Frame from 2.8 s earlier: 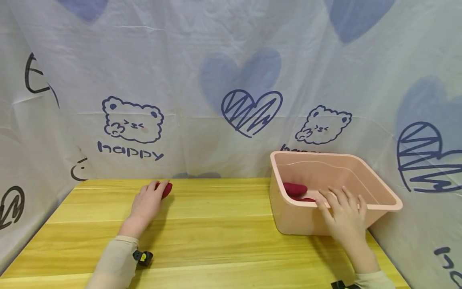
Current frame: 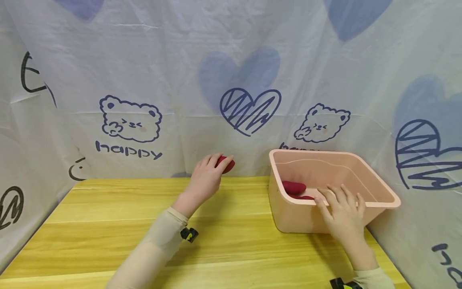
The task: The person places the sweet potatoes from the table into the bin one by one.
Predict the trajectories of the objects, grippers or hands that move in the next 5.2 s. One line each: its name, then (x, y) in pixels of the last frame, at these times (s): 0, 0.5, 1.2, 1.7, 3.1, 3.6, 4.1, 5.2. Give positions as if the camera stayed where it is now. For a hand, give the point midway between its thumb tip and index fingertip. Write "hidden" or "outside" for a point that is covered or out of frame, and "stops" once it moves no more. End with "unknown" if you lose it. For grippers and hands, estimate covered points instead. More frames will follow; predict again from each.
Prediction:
dark red sweet potato: (225, 164) (243, 159) (269, 158) (278, 157) (299, 157) (304, 162) (305, 163) (291, 188)
left hand: (226, 164) (243, 159) (266, 159) (275, 157) (296, 159) (301, 162) stops

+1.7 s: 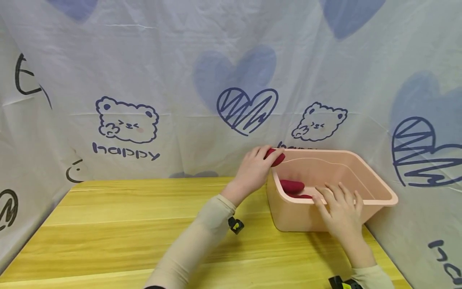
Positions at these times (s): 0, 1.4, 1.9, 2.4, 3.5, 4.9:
dark red sweet potato: (275, 157) (296, 156) (302, 161) (303, 162) (289, 188) (289, 188)
left hand: (273, 157) (294, 158) (299, 161) (300, 162) (299, 161) (282, 164)

